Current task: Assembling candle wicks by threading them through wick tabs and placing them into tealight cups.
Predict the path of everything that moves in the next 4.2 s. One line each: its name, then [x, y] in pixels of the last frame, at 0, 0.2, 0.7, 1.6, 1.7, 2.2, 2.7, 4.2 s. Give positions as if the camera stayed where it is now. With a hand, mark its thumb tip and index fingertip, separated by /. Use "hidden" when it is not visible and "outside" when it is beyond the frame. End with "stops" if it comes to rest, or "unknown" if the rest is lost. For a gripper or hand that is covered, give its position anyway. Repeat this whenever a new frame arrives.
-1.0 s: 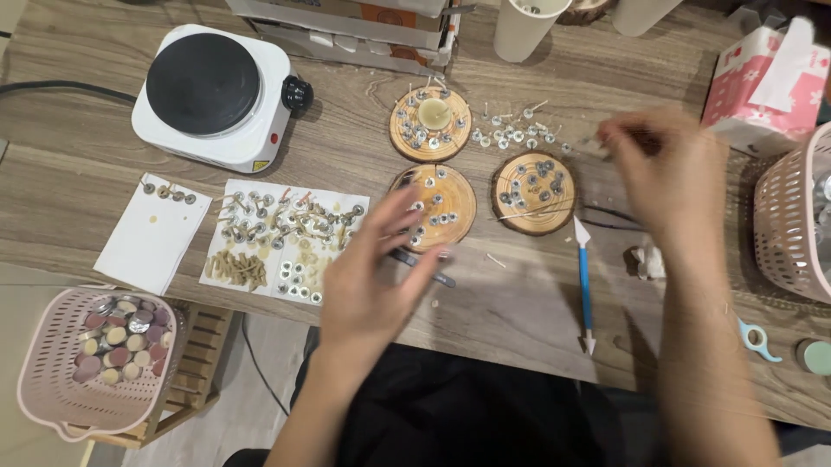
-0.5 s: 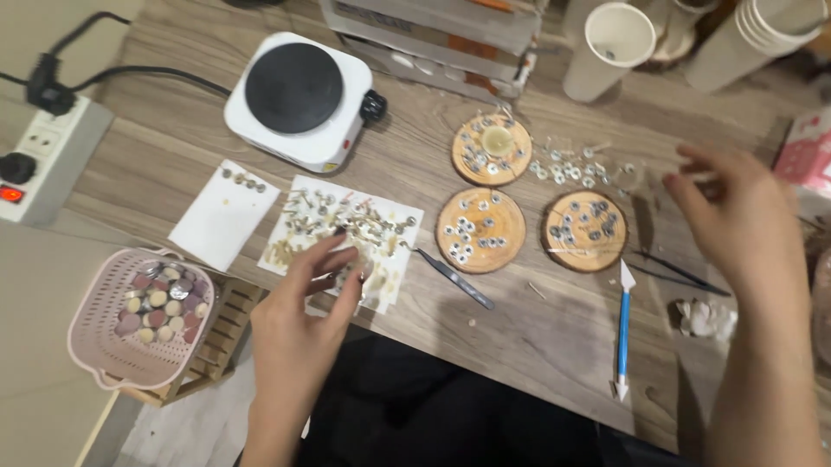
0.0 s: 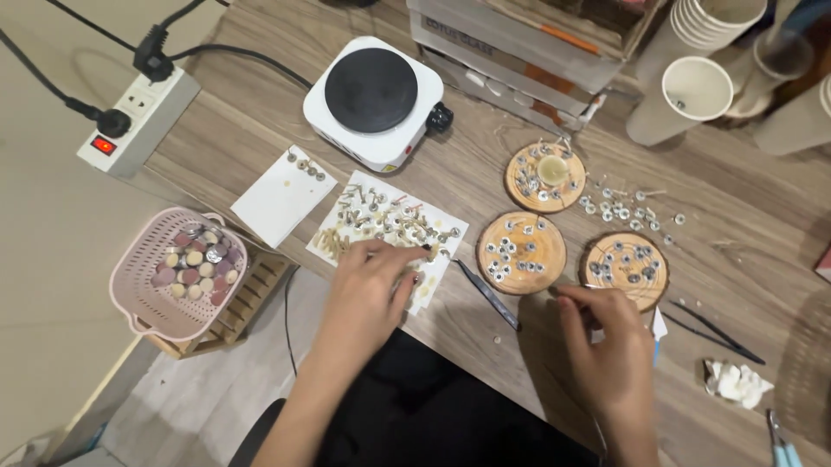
left hand: [415, 276]/[419, 250] [401, 266]/[400, 238] [383, 269]/[379, 236] [396, 262]/[385, 234] [397, 262]/[386, 234] [398, 259]/[385, 240] [395, 259]/[389, 244] [373, 245]/[368, 242]
right hand: [564, 303]/[566, 287] [568, 298]/[571, 280] [553, 314]/[561, 298] [565, 309]/[569, 303] stops

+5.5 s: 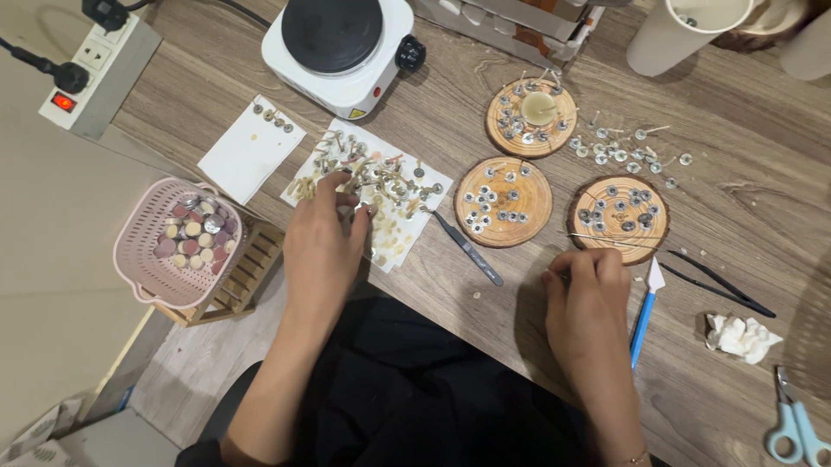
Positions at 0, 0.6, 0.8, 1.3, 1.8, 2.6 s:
short white candle wick: hidden [561, 257] [562, 253] [583, 247] [582, 253] [591, 262]
small round metal wick tab: hidden [399, 189] [495, 219] [562, 239] [578, 239] [589, 253]
left hand: [366, 211]/[346, 180] [392, 204]/[388, 184] [474, 214]/[484, 181] [553, 247]/[563, 219] [561, 250]/[570, 232] [565, 264]/[580, 238]
right hand: [547, 276]/[557, 268] [563, 261]/[569, 251] [560, 264]/[568, 227] [585, 260]/[582, 235] [586, 261]/[572, 246] [598, 276]/[648, 241]

